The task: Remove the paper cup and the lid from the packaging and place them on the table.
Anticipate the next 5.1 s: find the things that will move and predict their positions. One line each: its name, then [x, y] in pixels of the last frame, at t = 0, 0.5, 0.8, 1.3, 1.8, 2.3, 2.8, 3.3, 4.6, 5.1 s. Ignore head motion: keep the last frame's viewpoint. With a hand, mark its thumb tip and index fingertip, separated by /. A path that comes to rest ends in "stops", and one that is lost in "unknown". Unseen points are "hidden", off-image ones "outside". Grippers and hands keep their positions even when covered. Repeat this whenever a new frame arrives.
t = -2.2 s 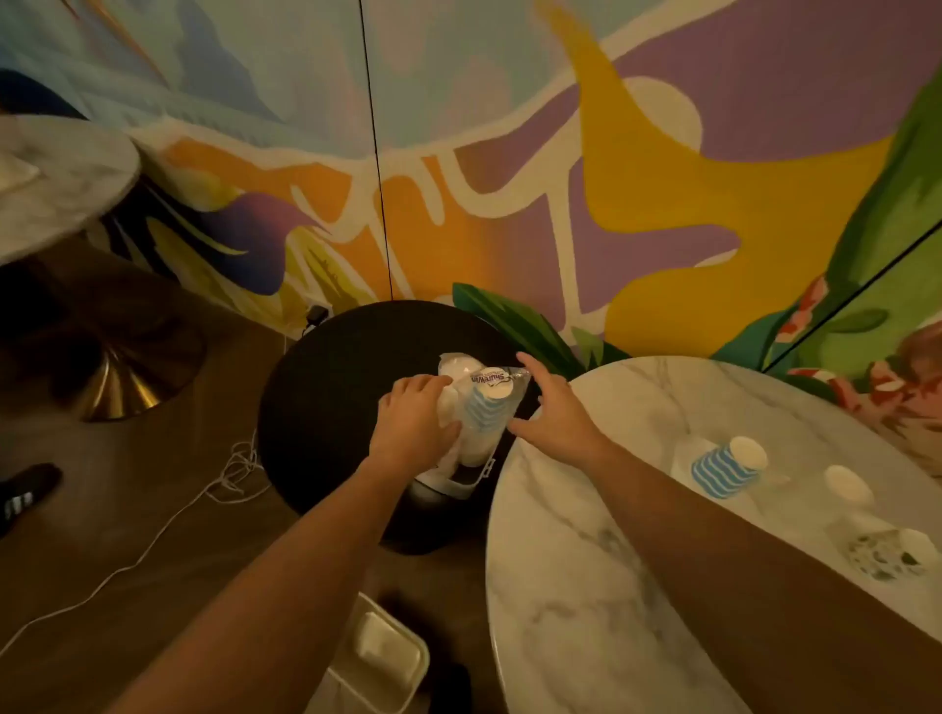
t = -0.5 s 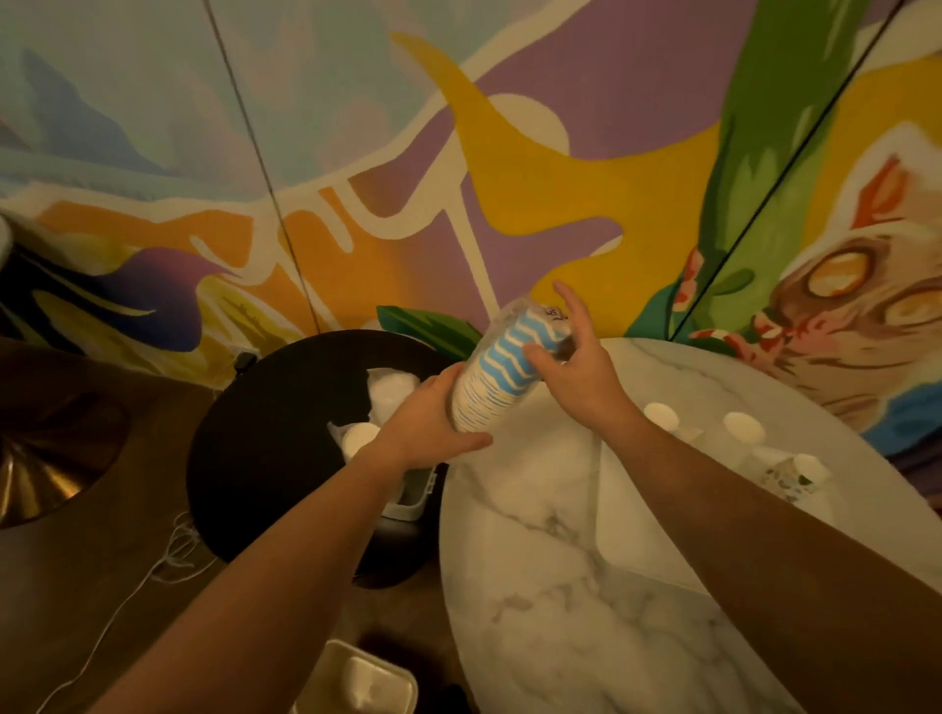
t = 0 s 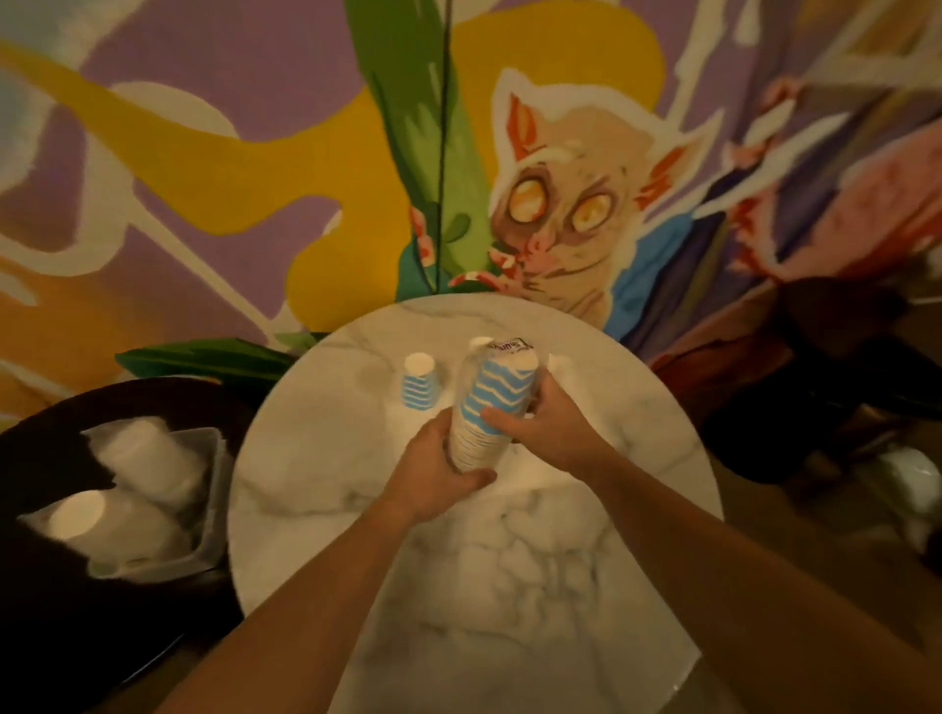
stack of blue wave-patterned paper cups: [492, 408] [734, 463] [732, 452] stops
long clear printed plastic sleeve: [493, 402] [737, 455] [735, 446] stops
wrapped stack of white paper cups: [110, 526] [110, 526] [110, 526] [110, 526] [110, 526] [186, 497] [197, 467] [248, 440] [598, 489] [648, 494]
wrapped stack of floral paper cups: hidden hidden hidden hidden hidden hidden hidden [134, 524] [513, 510] [595, 509]
left hand: [492, 479]/[474, 421] [696, 497]/[678, 431] [673, 484]/[659, 435] [601, 462]/[608, 450] [230, 489]/[236, 470] [80, 550]/[78, 506] [160, 544]/[96, 503] [162, 535]/[121, 511] [514, 522]/[495, 484] [603, 520]/[577, 478]
right hand: [481, 413]/[499, 366] [710, 458]/[741, 420] [711, 454]/[741, 416] [640, 523]/[648, 537] [321, 503]/[318, 500] [95, 535]/[119, 469] [150, 447]/[178, 423] [224, 418]/[244, 397] [597, 493]/[608, 447] [651, 489]/[640, 443]

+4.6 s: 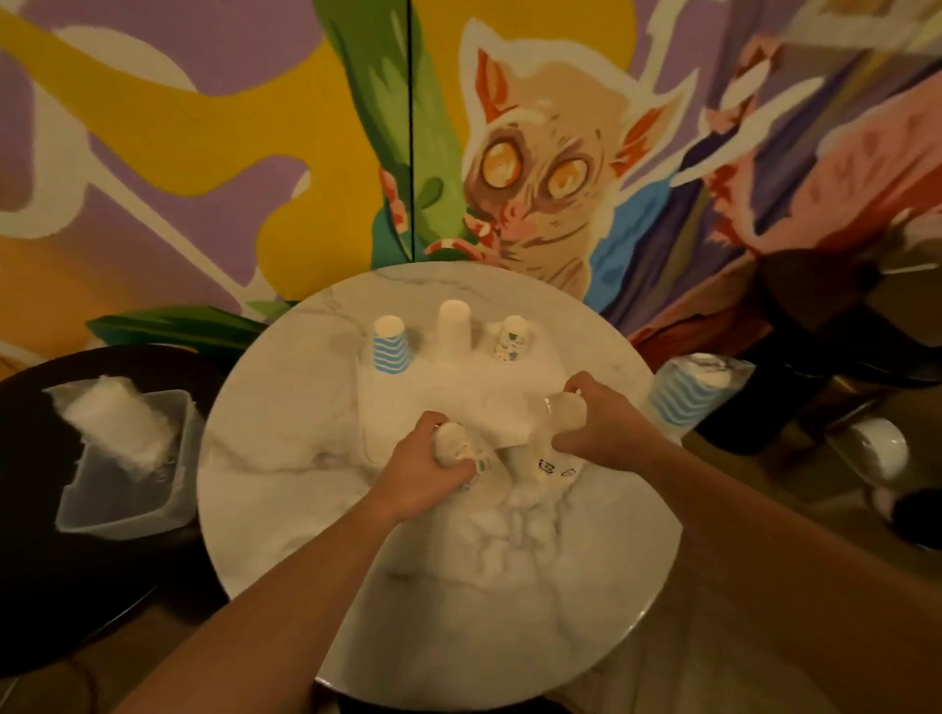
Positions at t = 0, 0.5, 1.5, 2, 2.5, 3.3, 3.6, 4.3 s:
wrapped stack of white paper cups: [556, 442] [600, 444] [610, 442] stops
wrapped stack of floral paper cups: [469, 459] [546, 459] [558, 448] stops
wrapped stack of translucent lids: [121, 423] [121, 423] [121, 423] [121, 423] [125, 422] [145, 385] [182, 372] [243, 376]
small wrapped stack of white lids: hidden hidden hidden hidden hidden [114, 438] [133, 434] [131, 424]
left hand: [471, 471]/[455, 436] [561, 471]/[537, 432] [536, 477]/[506, 404] [254, 433]/[261, 435] [83, 445]/[21, 421] [141, 452]/[138, 461] [155, 436]/[150, 460] [144, 434]/[130, 447]
right hand: [553, 443]/[565, 400] [607, 440]/[599, 398] [522, 374]/[520, 364] [310, 399]/[295, 398] [107, 429]/[87, 374] [103, 390]/[110, 346] [143, 378]/[155, 332] [216, 385]/[225, 339]

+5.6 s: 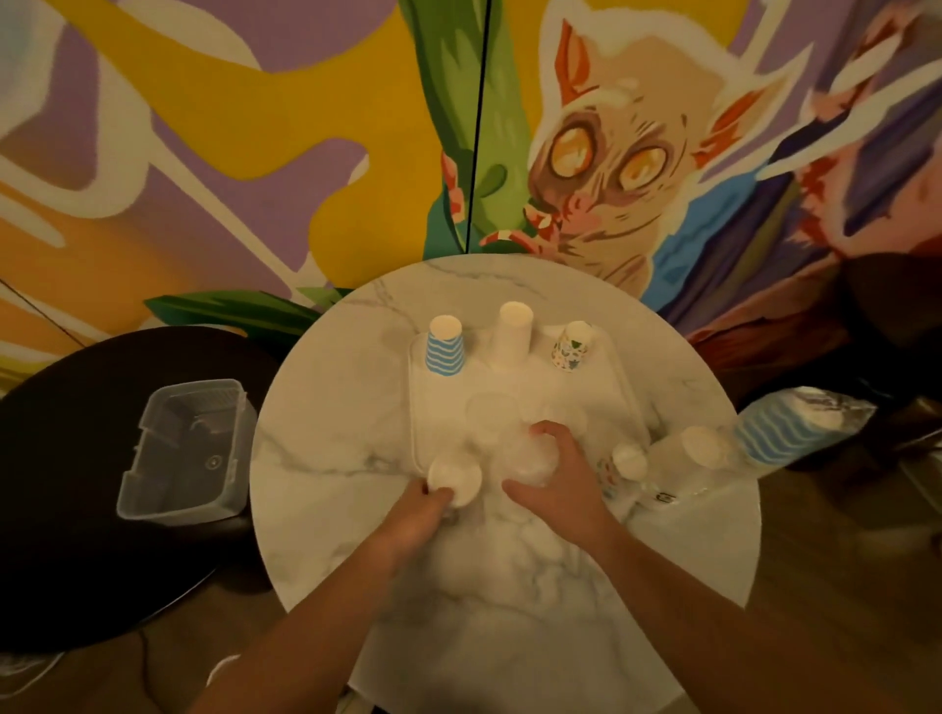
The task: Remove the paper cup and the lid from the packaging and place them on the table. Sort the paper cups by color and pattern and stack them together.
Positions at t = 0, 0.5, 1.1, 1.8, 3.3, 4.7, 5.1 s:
stack of blue wave-patterned paper cups: [768, 437] [768, 437] [768, 437] [768, 437] [804, 424] [663, 275] [639, 298]
long clear printed plastic sleeve: [776, 433] [776, 433] [776, 433] [776, 433] [810, 417] [650, 286] [625, 322]
wrapped stack of translucent lids: [527, 458] [530, 490] [527, 491] [532, 498] stops
small wrapped stack of white lids: [455, 477] [473, 495] [478, 501] stops
left hand: [449, 491]/[445, 486] [471, 510]/[456, 469] [494, 515]/[465, 478] [482, 495]/[451, 475] [761, 413]/[769, 371] [488, 417]/[493, 434] [560, 341]/[554, 309]
right hand: [504, 489]/[530, 436] [519, 528]/[538, 460] [514, 533]/[533, 436] [538, 465]/[539, 420] [776, 438]/[797, 393] [656, 249]/[676, 226] [641, 254]/[655, 226]

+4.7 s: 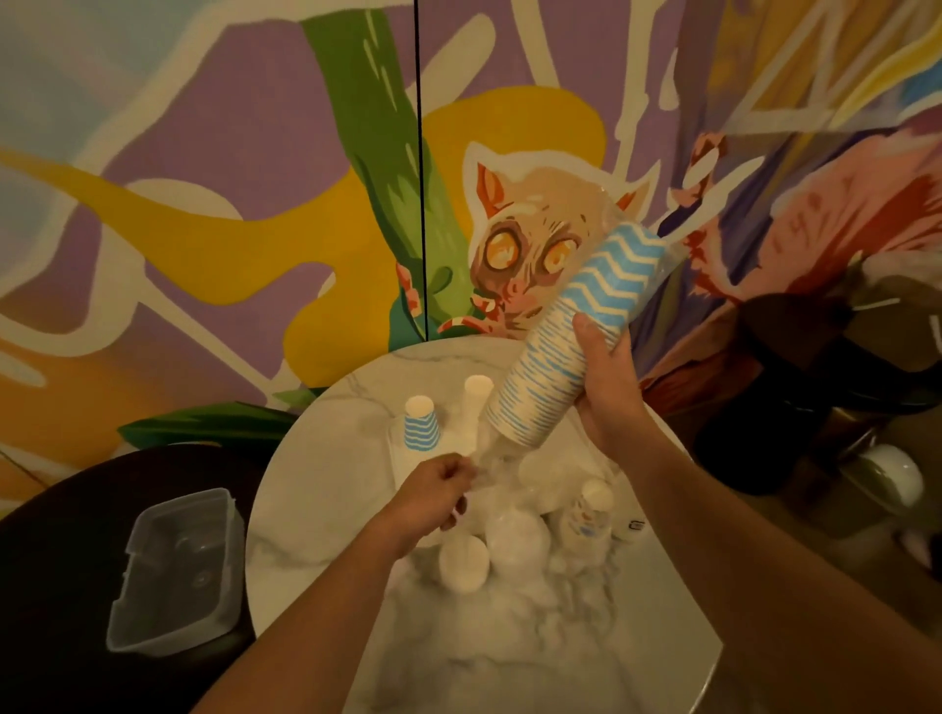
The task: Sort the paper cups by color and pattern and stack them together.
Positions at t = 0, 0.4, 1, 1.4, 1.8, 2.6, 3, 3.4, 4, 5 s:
stack of blue wave-patterned paper cups: [577, 336] [561, 353] [552, 393] [533, 385] [527, 388] [516, 414] [546, 387] [634, 403] [747, 395] [706, 458]
long clear printed plastic sleeve: [571, 345] [555, 372] [558, 400] [539, 389] [533, 389] [514, 391] [534, 347] [631, 356] [756, 345] [765, 379]
left hand: [469, 472]/[474, 485] [512, 393]/[505, 371] [563, 350]/[542, 334] [533, 318]/[522, 303] [518, 290]/[479, 253] [525, 342]/[500, 323] [551, 308]/[466, 266] [636, 287]/[628, 302] [770, 348]/[750, 322] [761, 385]/[744, 378]
right hand: [567, 319]/[580, 301] [557, 323]/[566, 302] [578, 354]/[535, 360] [571, 430]/[529, 430] [569, 427]/[519, 435] [540, 418]/[503, 419] [605, 436]/[547, 452] [671, 429]/[613, 429] [725, 475]/[735, 419] [689, 482]/[705, 436]

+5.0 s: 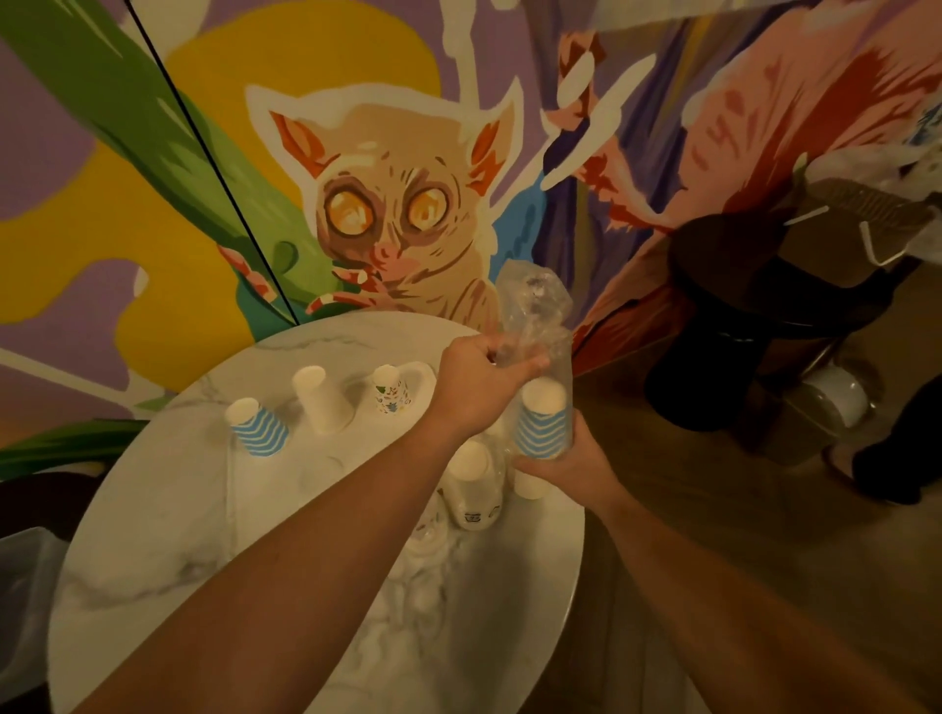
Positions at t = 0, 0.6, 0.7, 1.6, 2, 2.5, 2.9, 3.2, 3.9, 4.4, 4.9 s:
long clear printed plastic sleeve: [536, 353] [430, 258] [385, 254] [3, 410] outside [92, 528] [128, 534] [86, 541] stops
wrapped stack of white paper cups: [473, 484] [473, 484] [473, 484] [473, 484] [473, 484] [473, 484] [473, 484] [473, 484] [473, 484] [475, 492] [460, 419]
left hand: [547, 357]/[535, 350] [447, 232]/[404, 170] [402, 207]/[352, 136] [45, 350]/[10, 282] [39, 473]/[26, 441] [123, 500]/[100, 468] [163, 487]/[165, 453] [130, 472]/[137, 449] [394, 464]/[400, 438] [479, 490]/[467, 445] [358, 387]/[374, 383]
right hand: [512, 468]/[546, 409] [474, 283]/[485, 258] [445, 238]/[445, 223] [141, 328]/[116, 329] [84, 526]/[126, 446] [130, 579]/[144, 521] [131, 645]/[144, 580] [89, 618]/[100, 576] [491, 524]/[482, 521] [458, 539]/[493, 475] [429, 468]/[466, 422]

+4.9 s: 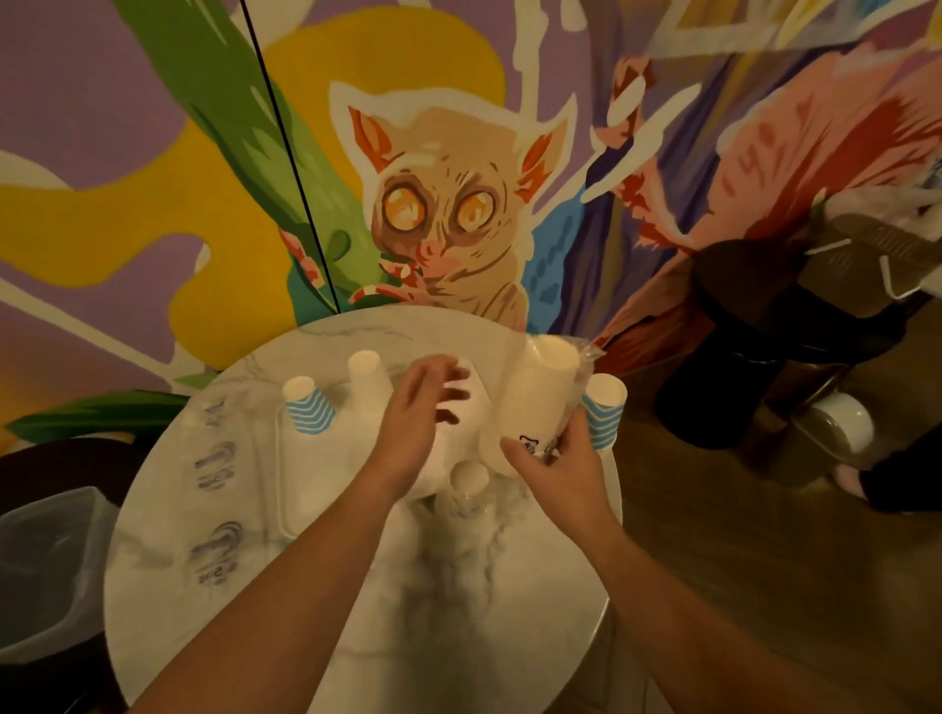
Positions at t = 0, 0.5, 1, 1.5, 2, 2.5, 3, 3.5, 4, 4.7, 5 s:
wrapped stack of white paper cups: [536, 402] [421, 367] [462, 296] [374, 346] [415, 357] [487, 369] [552, 420] [539, 379] [498, 340] [553, 404] [554, 454]
left hand: [446, 364]/[457, 362] [417, 403]/[428, 397] [395, 446]/[401, 452] [381, 308]/[338, 225] [384, 258]/[382, 264] [491, 361]/[469, 277] [551, 405]/[531, 363] [523, 313]/[506, 318] [445, 244]/[450, 251] [544, 361]/[522, 303] [566, 439]/[547, 377]
right hand: [505, 445]/[541, 404] [390, 416]/[412, 369] [406, 328]/[466, 282] [366, 384]/[381, 339] [411, 431]/[422, 375] [479, 432]/[482, 390] [522, 481]/[563, 414] [550, 463]/[535, 412] [540, 428]/[518, 404] [610, 444]/[569, 436] [583, 467]/[565, 471]

